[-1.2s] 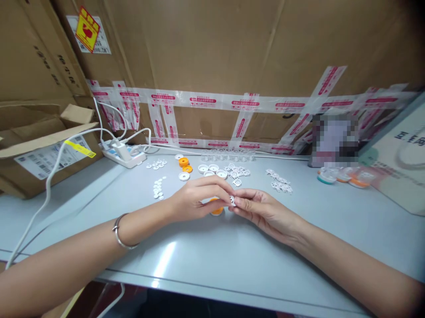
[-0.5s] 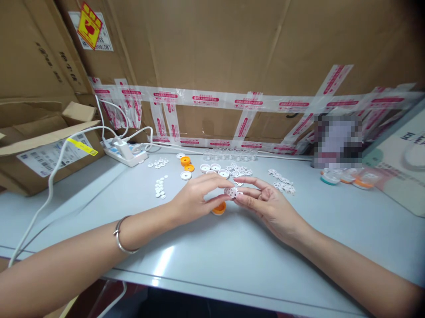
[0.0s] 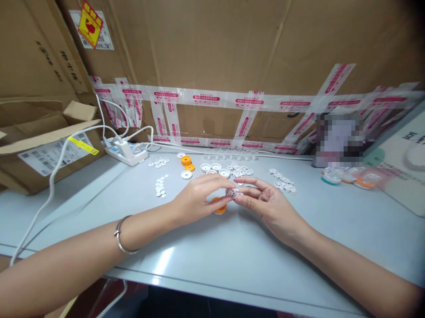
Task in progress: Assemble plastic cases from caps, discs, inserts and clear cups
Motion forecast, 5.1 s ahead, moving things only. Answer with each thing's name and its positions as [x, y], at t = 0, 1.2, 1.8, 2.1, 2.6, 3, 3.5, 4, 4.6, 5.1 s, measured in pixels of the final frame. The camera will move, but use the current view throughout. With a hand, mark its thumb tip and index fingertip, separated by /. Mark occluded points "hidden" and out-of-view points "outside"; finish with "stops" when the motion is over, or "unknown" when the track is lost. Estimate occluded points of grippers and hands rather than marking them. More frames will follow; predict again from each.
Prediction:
white basket insert: [234, 193] [219, 198] [221, 203] [220, 201] [220, 200] [219, 199] [222, 187] [230, 181] [230, 180] [226, 184]
orange cap with white base: [219, 207] [219, 206] [220, 209] [220, 209] [219, 207] [218, 207] [220, 194] [228, 192] [225, 192] [219, 194]
clear plastic cup: hidden hidden hidden hidden hidden [262, 154] [264, 141] [234, 175] [231, 176] [228, 182]
left hand: [231, 197]/[238, 191] [220, 202]/[226, 201] [223, 206]/[222, 209] [223, 206]/[222, 209] [225, 217]/[223, 196] [225, 219]/[219, 207] [225, 207]/[224, 191] [232, 204]/[228, 181] [231, 202]/[227, 177] [228, 202]/[221, 183]
right hand: [237, 195]/[235, 181] [221, 214]/[224, 195] [220, 214]/[224, 198] [220, 213]/[223, 201] [221, 226]/[223, 192] [259, 151]/[264, 147] [259, 143]/[267, 132] [236, 184]/[233, 166] [235, 189]/[227, 172] [226, 195]/[227, 183]

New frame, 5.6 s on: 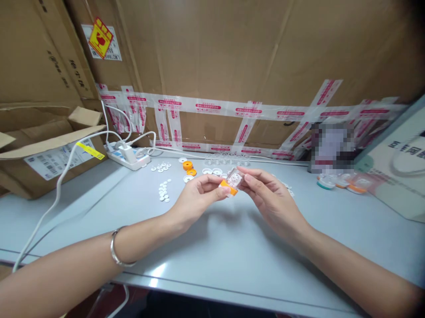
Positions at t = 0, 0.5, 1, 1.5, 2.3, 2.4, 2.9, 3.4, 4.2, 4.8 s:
white basket insert: [234, 179] [240, 184] [239, 187] [235, 188] [233, 187] [234, 190] [233, 188] [234, 195] [226, 184] [227, 183]
orange cap with white base: [228, 187] [235, 194] [235, 197] [228, 194] [225, 193] [226, 196] [228, 195] [226, 200] [223, 192] [227, 190]
clear plastic cup: [235, 177] [241, 182] [241, 184] [236, 186] [234, 186] [236, 189] [234, 186] [235, 194] [227, 181] [227, 180]
left hand: [231, 189]/[227, 182] [233, 193]/[231, 189] [237, 197]/[232, 193] [238, 205]/[229, 192] [236, 202]/[226, 193] [238, 204]/[226, 193] [239, 202]/[227, 195] [238, 209]/[228, 198] [235, 199]/[227, 190] [233, 192]/[235, 189]
right hand: [247, 177]/[239, 171] [235, 200]/[240, 169] [238, 199]/[237, 173] [238, 193]/[241, 186] [241, 189]/[246, 188] [239, 190]/[247, 189] [240, 187]/[242, 187] [233, 195]/[243, 188] [234, 192]/[232, 183] [232, 193]/[225, 189]

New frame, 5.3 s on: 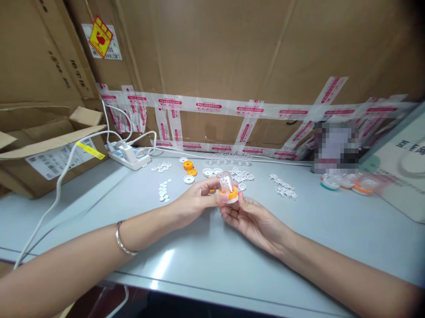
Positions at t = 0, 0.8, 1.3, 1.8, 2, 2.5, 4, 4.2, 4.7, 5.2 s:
white basket insert: [226, 186] [229, 183] [237, 192] [310, 166] [308, 169] hidden [317, 171] stops
orange cap with white base: [229, 195] [232, 193] [232, 195] [305, 171] [304, 175] [312, 177] stops
clear plastic cup: [226, 183] [227, 179] [239, 190] [311, 164] [309, 167] hidden [319, 169] stops
small white ring insert: hidden hidden hidden hidden hidden [154, 163] [225, 215] [225, 215] hidden hidden
round white cap: [189, 179] [189, 179] [189, 179] [189, 179] [189, 179] [189, 179] [192, 180] [224, 193] [226, 215] [219, 211]
left hand: [232, 197]/[238, 192] [237, 194]/[239, 198] [239, 212]/[241, 183] [213, 176]/[219, 169] [199, 156]/[203, 150] [156, 165]/[155, 162] [190, 180]/[190, 185] [211, 190]/[215, 199] [206, 190]/[209, 193] [144, 186]/[146, 187]
right hand: [236, 193]/[226, 196] [240, 189]/[229, 195] [237, 185]/[231, 187] [298, 165]/[311, 166] [297, 171]/[307, 169] [307, 170]/[314, 171] [271, 168]/[264, 162] [270, 170]/[262, 164] [242, 211]/[236, 198] [223, 221]/[218, 208]

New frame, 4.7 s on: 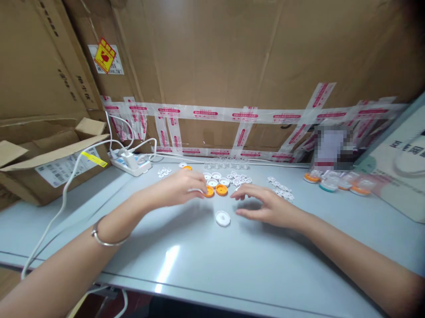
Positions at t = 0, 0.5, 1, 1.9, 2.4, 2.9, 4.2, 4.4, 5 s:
round white cap: [222, 218] [217, 214] [217, 214] [219, 217] [219, 215] [219, 214] [216, 212] stops
left hand: [203, 194]/[206, 197] [145, 191]/[147, 192] [147, 189]/[147, 192] [218, 214]/[219, 215] [218, 215]/[220, 218] [217, 212]/[220, 215] [214, 211]/[218, 212] [214, 211]/[221, 212] [211, 212]/[222, 213]
right hand: [237, 213]/[232, 201] [220, 224]/[216, 212] [221, 223]/[216, 212] [219, 223]/[217, 213] [218, 224]/[217, 214] [219, 222]/[215, 213] [220, 217]/[212, 208] [221, 217]/[214, 199] [222, 216]/[215, 210]

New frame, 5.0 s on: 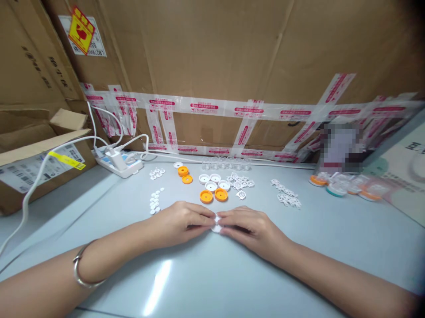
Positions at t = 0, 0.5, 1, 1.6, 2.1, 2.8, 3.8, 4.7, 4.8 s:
left hand: [209, 228]/[223, 228] [209, 235]/[221, 232] [209, 236]/[223, 232] [185, 180]/[190, 177] [188, 185]/[189, 184] [184, 182]/[185, 183] [188, 198]/[193, 200] [196, 197]/[202, 198] [173, 186]/[174, 189]
right hand: [223, 232]/[214, 225] [222, 232]/[214, 230] [224, 232]/[216, 231] [225, 231]/[219, 215] [225, 231]/[221, 213] [226, 221]/[225, 212] [223, 232]/[216, 215] stops

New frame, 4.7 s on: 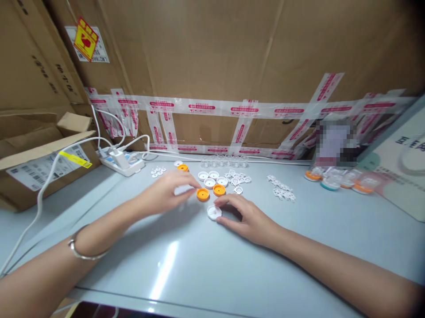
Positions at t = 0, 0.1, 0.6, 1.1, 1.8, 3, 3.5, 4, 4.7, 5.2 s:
small white disc: hidden hidden [159, 189] [179, 195] [217, 207] [212, 214] [215, 215] stops
orange cap: [203, 194] [203, 194] [203, 194] [203, 194] [203, 194] [203, 194] [203, 194] [203, 194] [204, 195] [208, 209]
left hand: [194, 190]/[200, 191] [173, 181]/[174, 185] [162, 189]/[160, 190] [167, 186]/[170, 189] [211, 209]/[217, 211] [207, 216]/[211, 219] [199, 177]/[204, 174] [204, 180]/[210, 163] [208, 202]/[210, 194] [207, 210]/[217, 203]
right hand: [219, 218]/[215, 208] [219, 219]/[216, 207] [221, 214]/[217, 205] [227, 204]/[222, 201] [227, 210]/[221, 210] [224, 218]/[215, 219] [218, 231]/[217, 205] [219, 225]/[216, 213] stops

